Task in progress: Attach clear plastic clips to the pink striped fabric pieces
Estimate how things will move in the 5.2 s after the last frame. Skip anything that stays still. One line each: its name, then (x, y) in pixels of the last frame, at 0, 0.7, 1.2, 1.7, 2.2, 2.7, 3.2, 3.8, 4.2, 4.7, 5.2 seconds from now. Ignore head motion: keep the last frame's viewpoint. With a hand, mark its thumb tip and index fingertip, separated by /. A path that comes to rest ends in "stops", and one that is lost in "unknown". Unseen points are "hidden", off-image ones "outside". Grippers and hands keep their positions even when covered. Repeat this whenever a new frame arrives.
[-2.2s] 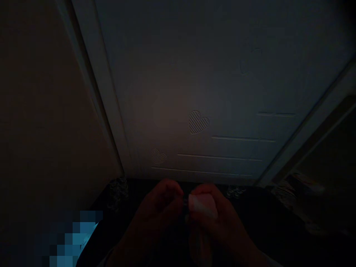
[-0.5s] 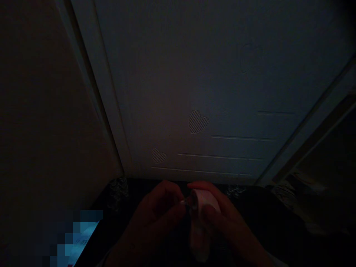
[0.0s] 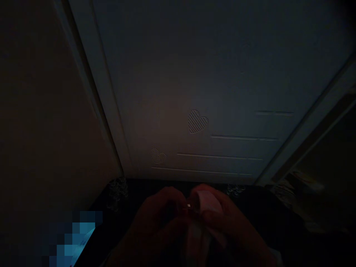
pink and white striped cloth: (202, 219) (206, 219) (202, 213) (202, 213) (202, 207) (192, 206) (188, 206) (198, 221) (189, 208) (199, 202) (206, 202)
clear plastic clip: (188, 208) (188, 209) (186, 209) (182, 210) (179, 202) hidden hidden hidden hidden (186, 198) (192, 201)
left hand: (189, 217)/(186, 215) (189, 223)/(189, 221) (183, 222)/(182, 217) (180, 220)/(179, 211) (175, 206)/(183, 200) (187, 211)/(190, 198) (173, 213)/(179, 197) (186, 223)/(184, 207) (188, 198)/(187, 191) (190, 210)/(186, 192) (191, 213)/(187, 205)
right hand: (198, 214)/(190, 198) (195, 221)/(192, 209) (189, 225)/(185, 213) (187, 207)/(186, 213) (196, 194)/(197, 213) (189, 202)/(188, 211) (198, 203)/(190, 190) (202, 199)/(202, 204) (190, 213)/(185, 203) (205, 190)/(203, 193) (221, 184)/(213, 195)

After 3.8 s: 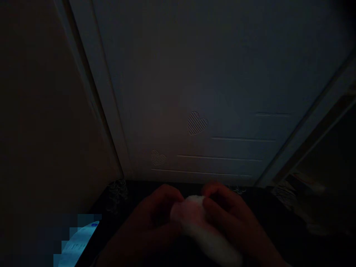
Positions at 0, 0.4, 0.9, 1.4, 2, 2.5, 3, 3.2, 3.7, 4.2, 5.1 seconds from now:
pink and white striped cloth: (197, 222) (187, 208) (198, 202) (205, 203) (206, 203) (197, 212) (196, 213) (197, 211) (192, 222) (189, 209) (187, 216)
clear plastic clip: hidden hidden (185, 199) (191, 202) (202, 222) (181, 207) (183, 215) (178, 203) (179, 197) hidden hidden
left hand: (184, 223)/(183, 208) (187, 199)/(185, 192) (189, 211)/(185, 192) (190, 214)/(186, 205) (192, 237)/(192, 228) (176, 195)/(173, 192) (180, 200)/(181, 201) (174, 194)/(173, 191) (179, 196)/(177, 194) (179, 196)/(176, 194) (180, 190)/(177, 189)
right hand: (201, 200)/(201, 205) (189, 213)/(184, 204) (204, 190)/(202, 194) (219, 184)/(212, 195) (216, 175)/(213, 191) (202, 190)/(191, 194) (199, 185)/(191, 194) (201, 183)/(193, 195) (190, 195)/(188, 211) (183, 197)/(184, 185) (178, 204)/(173, 199)

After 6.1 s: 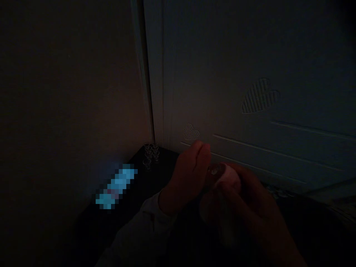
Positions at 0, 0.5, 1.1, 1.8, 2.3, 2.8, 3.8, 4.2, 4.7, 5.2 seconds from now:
pink and white striped cloth: (224, 194) (237, 193) (242, 192) (244, 201) (232, 196) (235, 188) (235, 190) (217, 211) (232, 234) (223, 237)
clear plastic clip: (213, 172) (236, 172) (236, 178) (234, 175) (227, 174) (225, 167) (225, 157) (198, 168) (198, 171) (199, 174)
left hand: (208, 146)/(207, 162) (232, 175)/(234, 171) (231, 184)/(231, 178) (224, 183)/(226, 175) (217, 176)/(222, 167) (220, 170)/(220, 167) (223, 162)/(226, 163) (202, 170)/(201, 168) (199, 174)/(198, 172) (201, 177)/(199, 176)
right hand: (219, 181)/(215, 170) (258, 163)/(240, 174) (251, 162)/(246, 178) (257, 163)/(245, 173) (243, 174)/(241, 179) (251, 163)/(244, 168) (254, 159)/(233, 160) (218, 207)/(214, 206) (214, 213)/(209, 208) (228, 214)/(221, 209)

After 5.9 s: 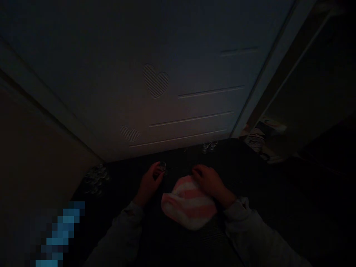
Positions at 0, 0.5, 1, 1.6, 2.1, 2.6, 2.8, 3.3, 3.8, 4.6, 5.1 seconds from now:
pink and white striped cloth: (189, 202) (197, 203) (195, 210) (180, 206) (180, 201) (180, 200) (181, 200) (181, 200) (181, 198) (168, 188) (167, 187)
clear plastic clip: (162, 168) (164, 170) (164, 170) (168, 165) (221, 132) (227, 144) (224, 146) (221, 147) (219, 147) hidden hidden
left hand: (162, 172)/(160, 163) (187, 225)/(190, 208) (186, 220)/(185, 223) (172, 202)/(168, 212) (170, 198)/(168, 208) (169, 196)/(170, 206) (169, 197)/(169, 207) (169, 197)/(169, 207) (170, 196)/(168, 206) (148, 182)/(150, 176) unknown
right hand: (191, 171)/(192, 171) (191, 171)/(192, 172) (179, 172)/(180, 165) (162, 166)/(163, 164) (217, 131)/(220, 128) (224, 142)/(227, 140) (221, 144)/(224, 141) (218, 145)/(220, 142) (218, 144)/(221, 142) (161, 171)/(163, 169) (161, 179)/(163, 178)

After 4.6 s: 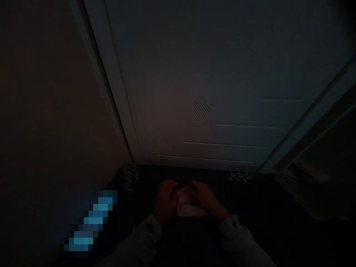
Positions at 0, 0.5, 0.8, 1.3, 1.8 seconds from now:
pink and white striped cloth: (188, 203) (185, 202) (186, 205) (188, 204) (193, 187)
clear plastic clip: hidden hidden hidden (129, 183) (141, 179)
right hand: (186, 184)/(187, 182) (183, 192)/(185, 191) (185, 190)/(185, 195) (178, 206)/(176, 204) (189, 169)/(184, 175)

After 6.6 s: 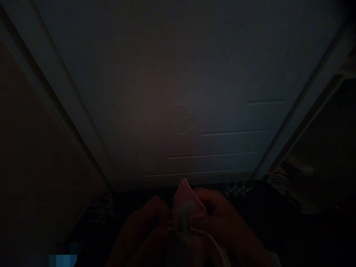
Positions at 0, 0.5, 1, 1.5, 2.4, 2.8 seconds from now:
pink and white striped cloth: (191, 222) (193, 225) (182, 223) (186, 227) (183, 219) (181, 228)
right hand: (181, 227)/(181, 220) (180, 211)/(192, 218) (174, 212)/(169, 224) (180, 216)/(174, 218) (178, 208)/(176, 196) (177, 214)/(163, 202)

